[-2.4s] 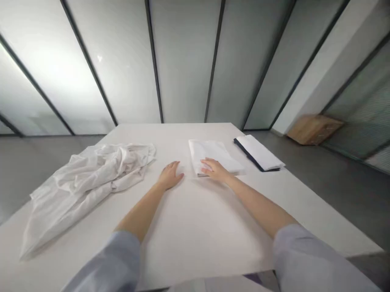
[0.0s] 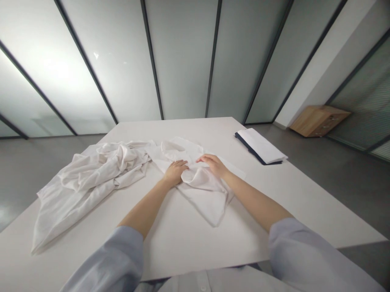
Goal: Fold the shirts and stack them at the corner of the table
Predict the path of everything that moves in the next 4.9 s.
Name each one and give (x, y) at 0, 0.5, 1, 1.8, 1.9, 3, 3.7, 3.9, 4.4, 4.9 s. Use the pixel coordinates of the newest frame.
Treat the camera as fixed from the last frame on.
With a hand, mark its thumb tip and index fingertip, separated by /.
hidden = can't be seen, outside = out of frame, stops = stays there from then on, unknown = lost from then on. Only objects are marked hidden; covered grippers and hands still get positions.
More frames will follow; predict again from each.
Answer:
white shirt: (195, 174) (196, 170) (205, 165) (201, 181) (201, 179) (105, 163) stops
white shirt: (262, 145) (262, 145) (262, 145) (262, 145) (262, 145) (262, 145) (262, 145) (262, 145) (253, 139) (197, 154)
left hand: (184, 175)/(190, 170) (176, 165)/(179, 160) (170, 154)/(167, 161) (189, 177)/(190, 169) (188, 176)/(188, 169) (125, 147)/(117, 139) (177, 170)/(178, 165) (177, 170)/(179, 166) (177, 170)/(179, 166) (180, 170)/(180, 160)
right hand: (202, 161)/(197, 165) (211, 157)/(209, 158) (229, 151)/(233, 152) (214, 151)/(210, 158) (228, 147)/(224, 153) (228, 152)/(227, 155) (249, 146)/(249, 146) (270, 151)/(273, 150) (249, 146)/(245, 141) (195, 167)/(193, 160)

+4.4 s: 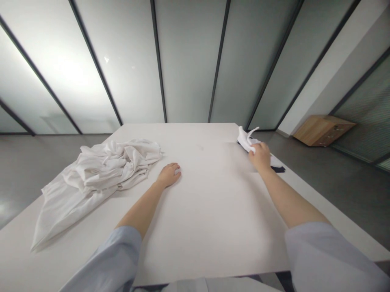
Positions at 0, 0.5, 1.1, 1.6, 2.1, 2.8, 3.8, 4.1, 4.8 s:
white shirt: (255, 146) (199, 158) (193, 161) (188, 161) (184, 168) (191, 172) (191, 156) (196, 161) (196, 173)
left hand: (179, 173)/(180, 169) (181, 174)/(181, 164) (186, 178)/(184, 168) (182, 167)/(181, 171) (157, 160)/(148, 153) (177, 168)/(172, 155) (166, 163)/(166, 158) (154, 157)/(161, 160) (188, 185)/(194, 166)
right hand: (250, 152)/(247, 147) (196, 171)/(195, 164) (221, 158)/(216, 159) (194, 177)/(190, 173) (193, 175)/(199, 180) (211, 161)/(210, 160) (209, 164)/(213, 162) (222, 158)/(225, 161) (195, 176)/(198, 182)

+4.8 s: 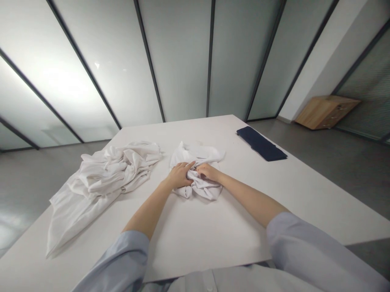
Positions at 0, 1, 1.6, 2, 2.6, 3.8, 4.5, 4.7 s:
white shirt: (197, 169) (123, 160) (116, 161) stops
navy blue shirt: (261, 144) (261, 144) (257, 140) (250, 143) (193, 155) (194, 158) (194, 164) (194, 165)
left hand: (191, 181)/(195, 162) (123, 162)/(115, 153) (185, 166)/(187, 162) (186, 170)/(188, 167) (195, 177)/(190, 162) (185, 164)/(188, 163) (198, 180)/(196, 168) (196, 174)/(196, 172)
right hand: (197, 172)/(200, 177) (221, 153)/(220, 157) (255, 147)/(259, 144) (254, 153)/(258, 150) (196, 167)/(194, 170) (209, 158)/(208, 162) (221, 152)/(218, 154) (220, 153)/(217, 155)

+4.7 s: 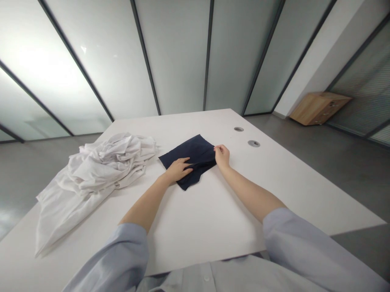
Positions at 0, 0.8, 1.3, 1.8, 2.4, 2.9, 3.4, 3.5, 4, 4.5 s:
navy blue shirt: (191, 160) (187, 157) (197, 156) (195, 159) (193, 159) (193, 160) (191, 157) (193, 157) (188, 161) (169, 137)
left hand: (193, 169)/(193, 167) (139, 150)/(151, 146) (184, 163)/(184, 156) (178, 159)/(179, 153) (185, 166)/(188, 148) (176, 158)/(180, 156) unknown
right hand: (216, 148)/(214, 150) (196, 162)/(198, 155) (207, 156)/(209, 150) (209, 154)/(213, 147) (197, 166)/(192, 165) (208, 149)/(200, 150) (216, 146)/(219, 145) (214, 144)/(218, 144) (185, 161)/(182, 165) (225, 146)/(224, 149)

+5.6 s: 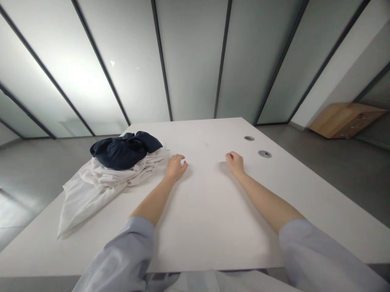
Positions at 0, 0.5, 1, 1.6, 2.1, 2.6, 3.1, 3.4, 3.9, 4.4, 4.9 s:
left hand: (184, 161)/(185, 158) (185, 165)/(183, 157) (190, 170)/(183, 160) stops
right hand: (226, 155)/(224, 159) (212, 164)/(215, 156) (208, 169)/(214, 158) stops

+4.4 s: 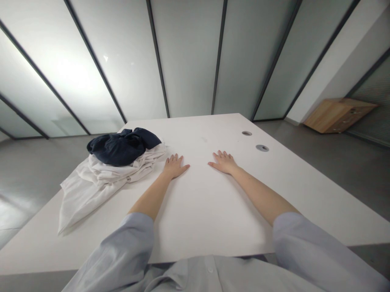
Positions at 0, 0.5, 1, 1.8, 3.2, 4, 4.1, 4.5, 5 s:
navy blue shirt: (123, 146) (123, 146) (123, 146) (123, 146) (123, 146) (124, 146) (124, 146) (165, 142) (192, 154)

